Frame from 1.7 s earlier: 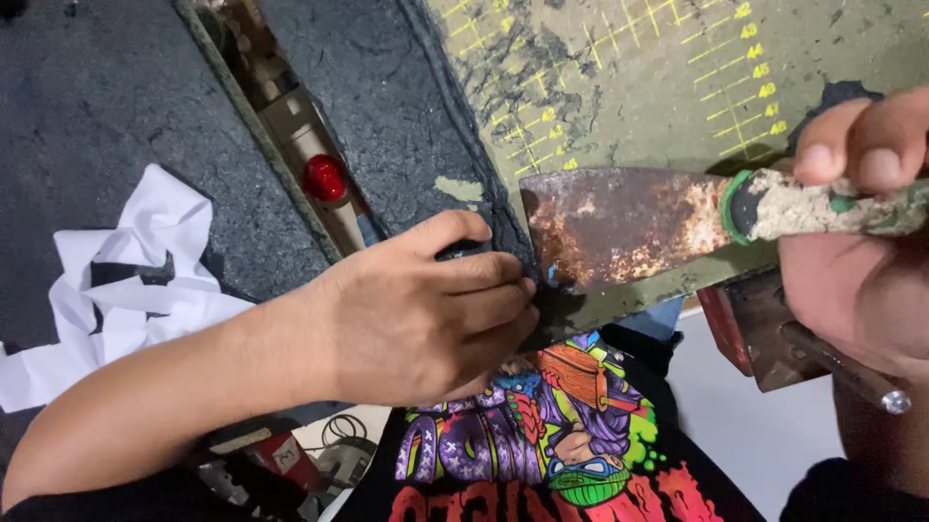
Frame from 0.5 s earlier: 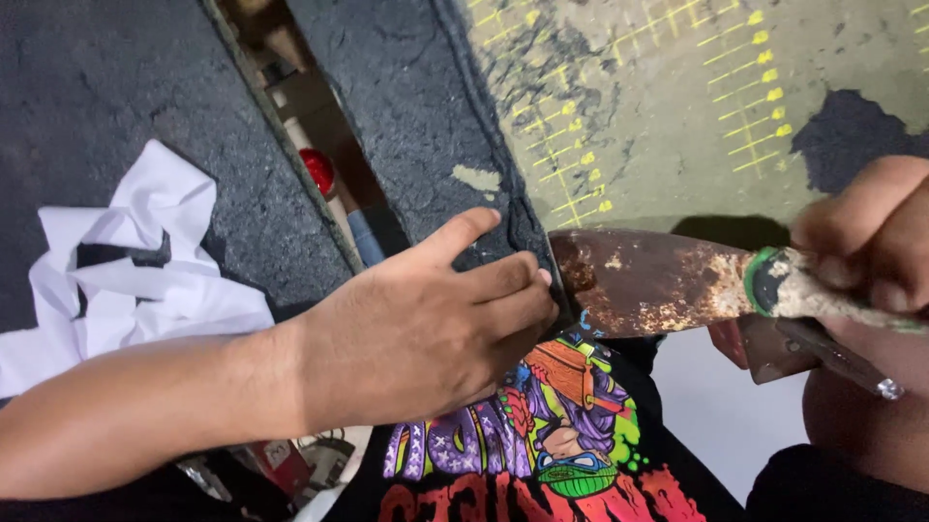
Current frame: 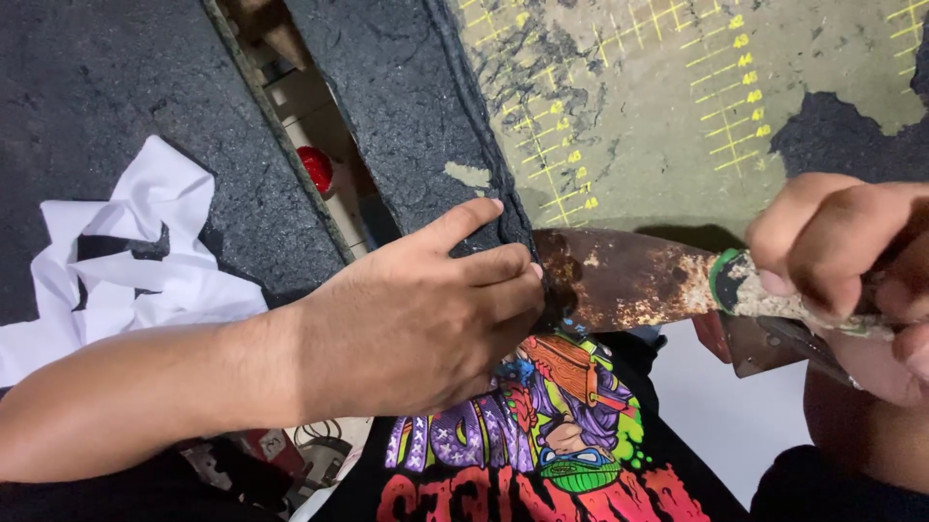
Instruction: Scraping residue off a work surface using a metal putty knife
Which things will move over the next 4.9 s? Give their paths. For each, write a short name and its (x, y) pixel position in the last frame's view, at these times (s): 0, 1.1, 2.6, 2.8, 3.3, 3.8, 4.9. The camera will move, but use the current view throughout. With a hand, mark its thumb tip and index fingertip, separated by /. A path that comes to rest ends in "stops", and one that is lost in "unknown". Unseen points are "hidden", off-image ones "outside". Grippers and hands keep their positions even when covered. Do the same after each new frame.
rusty metal putty knife with green handle: (694, 281) (706, 264) (717, 200) (716, 219) (691, 213) (715, 169) (714, 169)
left hand: (510, 368)/(513, 313) (467, 367)/(533, 320) (493, 335)/(527, 246) (492, 327)/(525, 247) (497, 330)/(510, 258) (487, 304)/(522, 260) (503, 297)/(514, 216)
right hand: (910, 346)/(872, 320) (871, 239)/(895, 233) (767, 238)/(901, 187) (919, 164)/(926, 209) outside (919, 66)/(926, 124) (874, 130)/(867, 140)

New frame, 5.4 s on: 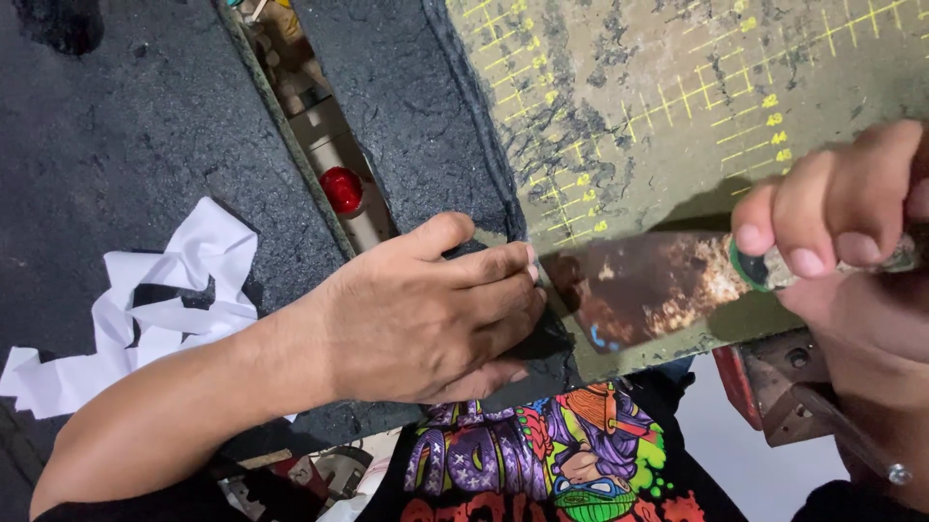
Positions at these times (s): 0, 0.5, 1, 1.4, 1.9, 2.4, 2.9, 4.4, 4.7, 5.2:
rusty metal putty knife with green handle: (714, 268) (713, 269) (710, 243) (719, 267) (716, 274) (718, 273) (716, 283) (737, 256) (731, 274) (732, 266)
left hand: (525, 377)/(534, 294) (526, 375)/(528, 294) (526, 372)/(529, 292) (525, 375)/(526, 289) (527, 370)/(518, 298) (522, 378)/(516, 301) (522, 375)/(516, 301) (526, 382)/(554, 298) (529, 376)/(540, 305) (531, 383)/(546, 315)
right hand: (897, 214)/(874, 256) (911, 214)/(871, 240) (912, 214)/(872, 223) outside/(904, 204) outside/(913, 189) outside/(917, 191) outside/(918, 210) outside/(910, 194) outside/(906, 196) outside/(919, 183)

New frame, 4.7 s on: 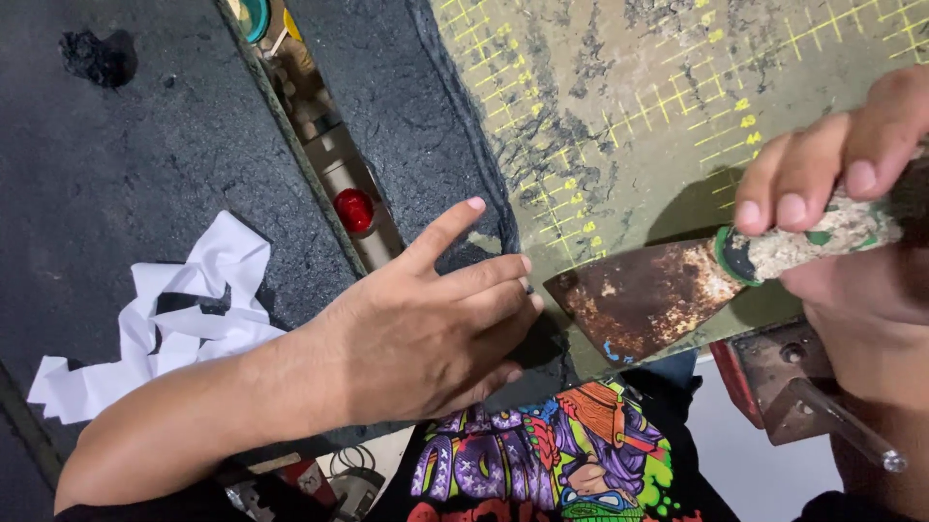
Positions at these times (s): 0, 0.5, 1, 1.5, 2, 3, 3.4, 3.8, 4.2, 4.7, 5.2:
rusty metal putty knife with green handle: (705, 265) (704, 257) (692, 259) (681, 259) (693, 288) (669, 273) (728, 205) (694, 196) (699, 203) (699, 161) (670, 168)
left hand: (522, 371)/(533, 305) (523, 377)/(537, 312) (507, 352)/(549, 302) (499, 370)/(538, 312) (521, 359)/(528, 320) (515, 378)/(549, 293) (506, 368)/(541, 276) (485, 322)/(519, 225) (480, 321)/(512, 229) (462, 303)/(504, 234) (463, 302)/(502, 239)
right hand: (928, 255)/(862, 186) outside/(868, 172) (879, 246)/(849, 170) outside/(835, 173) outside/(846, 186) (665, 269)/(623, 237) (761, 169)/(693, 169) (712, 170)/(667, 153) (724, 179)/(677, 172) (721, 127)/(680, 126) (687, 149)/(654, 138)

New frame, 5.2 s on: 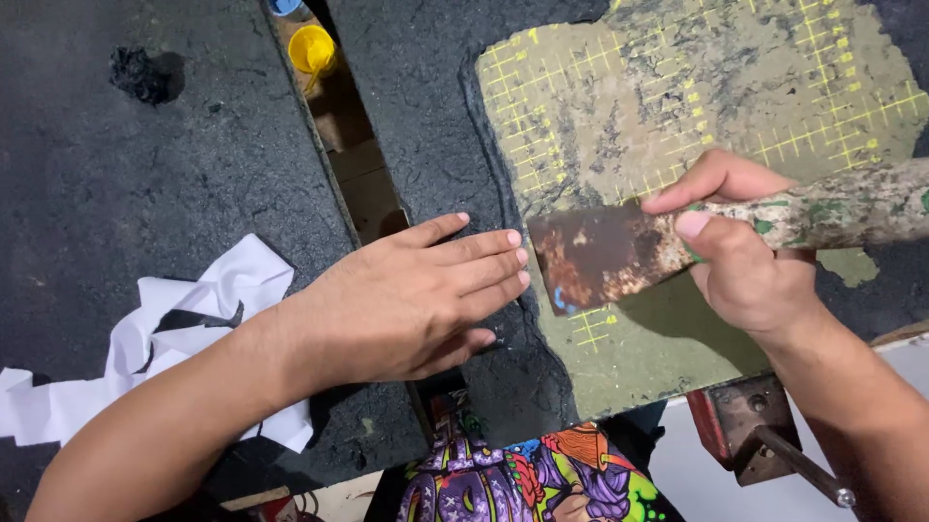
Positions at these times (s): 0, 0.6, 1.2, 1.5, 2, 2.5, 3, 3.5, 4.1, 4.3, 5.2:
rusty metal putty knife with green handle: (672, 236) (669, 239) (665, 245) (663, 256) (688, 241) (668, 263) (664, 260) (665, 247) (714, 234) (694, 243) (672, 188)
left hand: (489, 338)/(524, 282) (488, 341)/(521, 286) (479, 343)/(520, 289) (470, 342)/(519, 290) (465, 340)/(513, 292) (464, 344)/(511, 292) (472, 344)/(502, 295) (470, 340)/(498, 294) (498, 355)/(542, 289) (496, 355)/(530, 289) (471, 286)/(520, 242)
right hand: (689, 223)/(659, 210) (691, 218)/(667, 217) (684, 224)/(652, 218) (676, 235)/(644, 233) (708, 210)/(679, 213) (680, 245)/(651, 246) (674, 241)/(642, 236) (679, 229)/(647, 218) (741, 204)/(691, 208) (724, 214)/(674, 214) (697, 149)/(665, 161)

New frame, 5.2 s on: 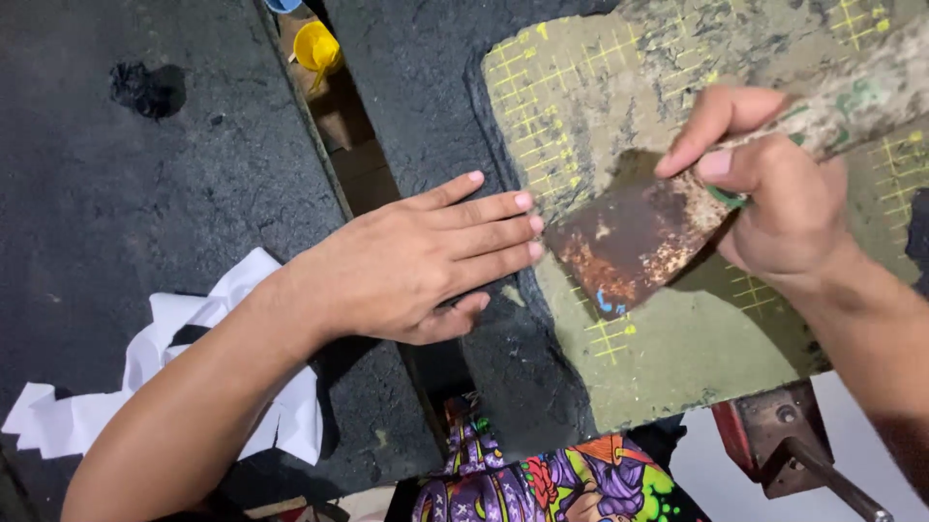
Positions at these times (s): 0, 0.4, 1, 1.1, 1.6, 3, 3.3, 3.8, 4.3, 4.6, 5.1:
rusty metal putty knife with green handle: (698, 196) (675, 196) (681, 200) (675, 210) (678, 232) (672, 226) (681, 242) (683, 240) (661, 233) (697, 224) (679, 245)
left hand: (484, 301)/(535, 253) (487, 293)/(528, 258) (488, 294)/(521, 260) (487, 294)/(519, 258) (482, 290)/(515, 264) (471, 289)/(521, 250) (471, 282)/(516, 251) (470, 280)/(513, 254) (470, 280)/(508, 253) (468, 281)/(509, 254) (467, 274)/(501, 257)
right hand: (726, 155)/(690, 167) (696, 177)/(659, 169) (709, 179)/(671, 170) (690, 191)/(661, 180) (680, 224)/(658, 211) (678, 213)/(651, 204) (683, 221)/(669, 229) (689, 212)/(670, 219) (665, 222)/(643, 219) (710, 180)/(681, 197) (676, 229)/(657, 235)

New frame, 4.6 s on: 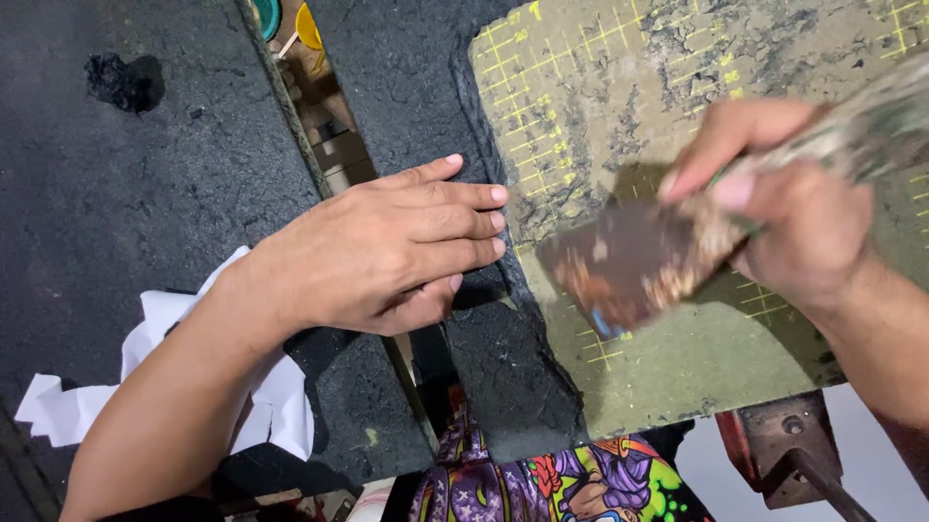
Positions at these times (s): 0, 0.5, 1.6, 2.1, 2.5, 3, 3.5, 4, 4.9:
rusty metal putty knife with green handle: (705, 225) (685, 248) (656, 105) (654, 160) (653, 113) (653, 169) (725, 72) (662, 63) (679, 46)
left hand: (456, 285)/(501, 255) (455, 279)/(493, 259) (464, 245)/(504, 208) (464, 245)/(499, 208) (463, 244)/(494, 214) (458, 240)/(486, 216) (456, 226)/(497, 145) (455, 203)/(493, 148) (445, 186)/(479, 158)
right hand: (721, 177)/(690, 195) (682, 231)/(661, 236) (680, 79)/(640, 81) (655, 144)/(627, 144) (668, 89)/(637, 93) (655, 162)/(625, 158) outside/(690, 45) (686, 21)/(647, 26) outside/(669, 24)

